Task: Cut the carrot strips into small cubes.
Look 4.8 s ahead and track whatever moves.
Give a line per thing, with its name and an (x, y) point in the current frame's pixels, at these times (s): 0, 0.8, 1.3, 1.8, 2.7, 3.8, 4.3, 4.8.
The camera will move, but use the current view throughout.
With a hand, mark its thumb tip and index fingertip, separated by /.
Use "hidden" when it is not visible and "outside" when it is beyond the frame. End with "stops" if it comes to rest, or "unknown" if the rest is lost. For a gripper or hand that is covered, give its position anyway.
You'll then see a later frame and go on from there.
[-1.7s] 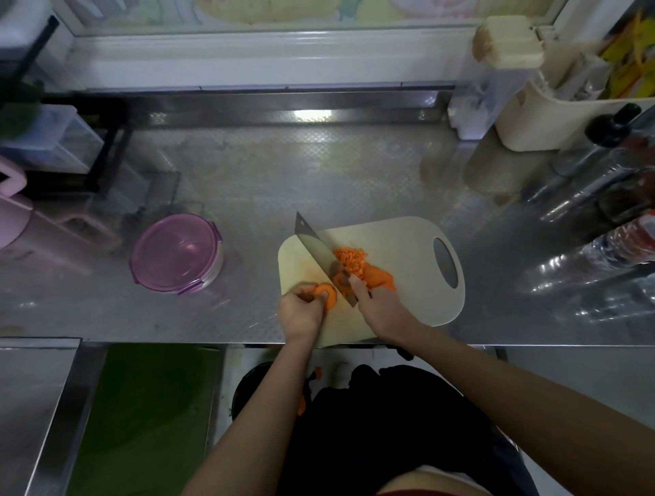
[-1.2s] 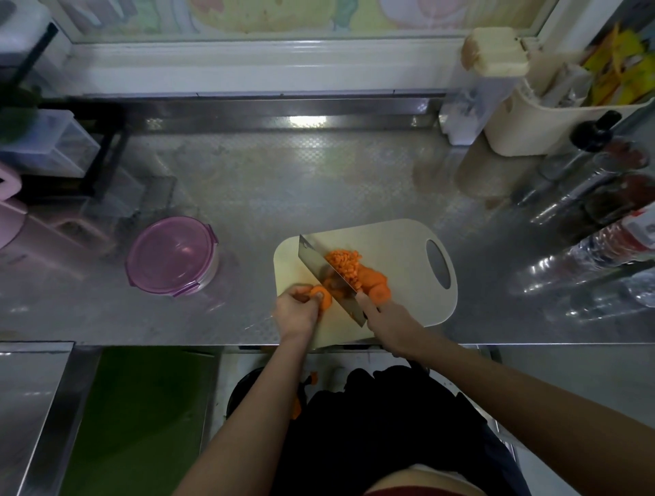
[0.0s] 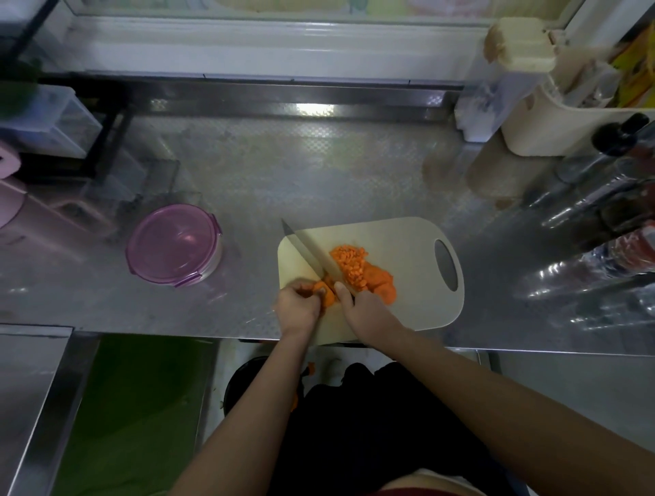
steel kitchen knife with black handle: (320, 262) (333, 279) (331, 280) (324, 275) (329, 280) (319, 275) (325, 265) (330, 284)
right hand: (337, 281)/(344, 314) (354, 287)/(364, 319) (357, 295)/(361, 318) (340, 294)/(351, 328) (350, 293)/(354, 327) (338, 295)/(341, 325) (345, 277)/(349, 316) (351, 295)/(358, 332)

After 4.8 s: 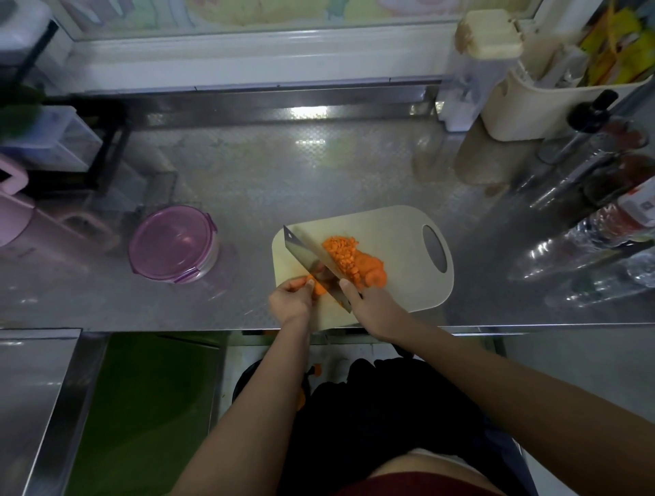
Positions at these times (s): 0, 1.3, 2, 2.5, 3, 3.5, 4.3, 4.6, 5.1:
steel kitchen knife with black handle: (320, 270) (311, 253) (320, 271) (309, 267) (311, 256) (318, 274) (306, 269) (307, 260) (314, 270)
right hand: (341, 279)/(349, 315) (328, 264)/(338, 303) (346, 280)/(339, 296) (325, 284)/(326, 289) (333, 268)/(340, 305) (343, 282)/(336, 305) (319, 282)/(325, 298) (327, 269)/(333, 302) (336, 278)/(350, 308)

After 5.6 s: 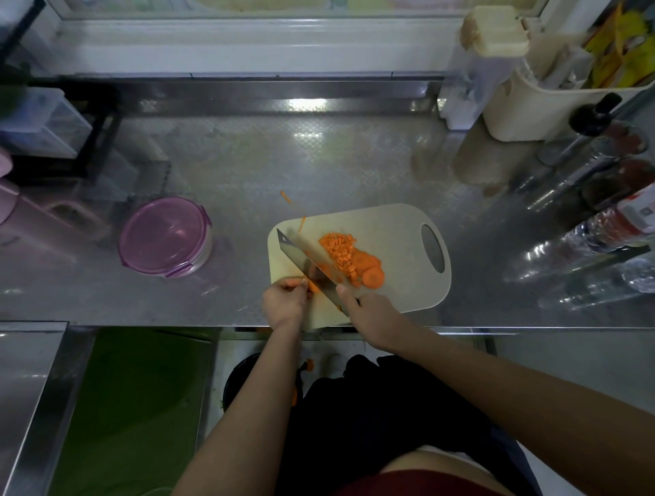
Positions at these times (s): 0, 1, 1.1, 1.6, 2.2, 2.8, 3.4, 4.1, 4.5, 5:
steel kitchen knife with black handle: (315, 272) (302, 263) (301, 261) (300, 261) (291, 249) (301, 249) (308, 254) (305, 263) (303, 265) (300, 265)
left hand: (304, 277)/(308, 282) (303, 283)/(308, 282) (303, 283)/(309, 282) (300, 272)/(297, 271) (297, 275)/(301, 272) (295, 275)/(300, 275) (295, 277)/(302, 275) stops
right hand: (340, 283)/(352, 312) (319, 279)/(329, 286) (320, 277)/(329, 285) (321, 279)/(332, 311) (311, 264)/(328, 298) (323, 263)/(333, 297) (332, 269)/(341, 303) (328, 275)/(336, 306) (324, 275)/(334, 294) (318, 278)/(332, 303)

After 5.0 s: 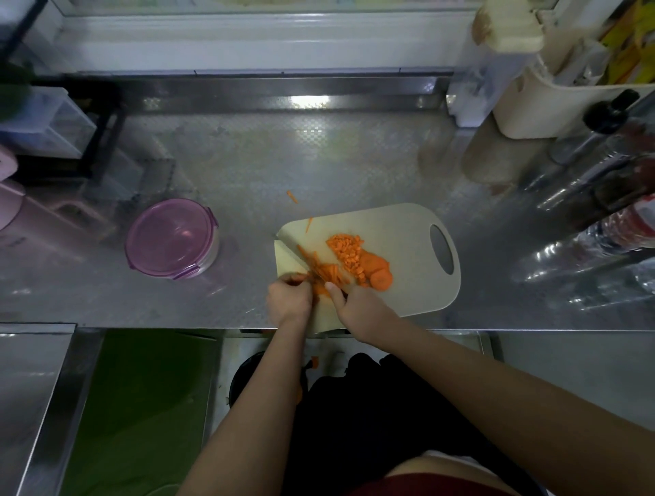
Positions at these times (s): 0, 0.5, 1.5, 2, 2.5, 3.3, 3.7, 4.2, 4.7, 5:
steel kitchen knife with black handle: (308, 267) (312, 262) (311, 260) (302, 253) (313, 251) (316, 268) (319, 265) (315, 269) (308, 269) (310, 256)
left hand: (305, 283)/(313, 278) (314, 281)/(311, 281) (306, 283)/(313, 282) (308, 282)/(313, 280) (315, 290)/(311, 289) (318, 290)/(318, 291) stops
right hand: (327, 280)/(340, 305) (333, 276)/(347, 312) (333, 274)/(344, 305) (326, 263)/(345, 301) (337, 267)/(356, 305) (340, 281)/(359, 314) (344, 282)/(361, 318) (341, 284)/(350, 314) (350, 290)/(353, 261) (331, 270)/(343, 308)

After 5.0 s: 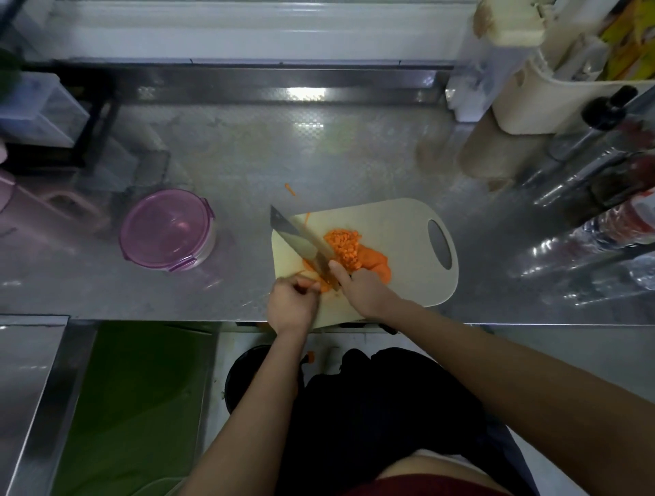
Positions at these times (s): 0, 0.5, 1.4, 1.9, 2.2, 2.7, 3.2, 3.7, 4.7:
steel kitchen knife with black handle: (308, 248) (313, 257) (310, 248) (310, 258) (302, 255) (300, 250) (319, 224) (349, 208) (356, 207)
left hand: (316, 281)/(319, 286) (314, 283)/(316, 287) (315, 282)/(317, 286) (315, 283)/(316, 288) (314, 283)/(313, 287) (313, 284)/(310, 285) (313, 285)/(318, 287) (324, 250)/(326, 224) (336, 294)/(341, 265)
right hand: (329, 263)/(341, 301) (338, 270)/(347, 303) (334, 268)/(345, 304) (331, 273)/(342, 291) (321, 274)/(325, 276) (323, 268)/(329, 282) (344, 247)/(359, 287) (368, 232)/(379, 273) (375, 232)/(380, 275)

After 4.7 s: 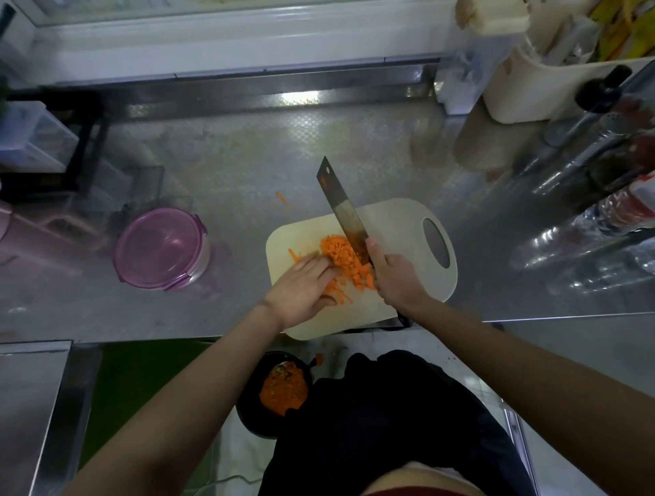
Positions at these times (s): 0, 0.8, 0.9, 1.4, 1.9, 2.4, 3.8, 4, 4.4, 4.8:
steel kitchen knife with black handle: (346, 213) (340, 215) (338, 215) (339, 216) (343, 220) (338, 285) (336, 232) (334, 234) (334, 233) (333, 239)
bunch of carrot slices and strips: (330, 283) (321, 276) (321, 274) (318, 277) (318, 276) (314, 274) (324, 277) (325, 276) (325, 275) (323, 280)
left hand: (334, 301)/(337, 271) (345, 290)/(336, 270) (328, 286)/(326, 269) (331, 287)/(305, 245) (327, 283)/(322, 254) (331, 274)/(328, 244) (333, 285)/(319, 247) (335, 286)/(327, 263) (329, 289)/(324, 271) (331, 284)/(320, 260)
right hand: (367, 237)/(375, 280) (362, 240)/(365, 282) (360, 240)/(363, 283) (360, 240)/(365, 282) (365, 245)/(366, 290) (348, 302)/(375, 292) (360, 255)/(372, 291) (359, 258)/(369, 295) (359, 257)/(367, 293) (357, 263)/(366, 297)

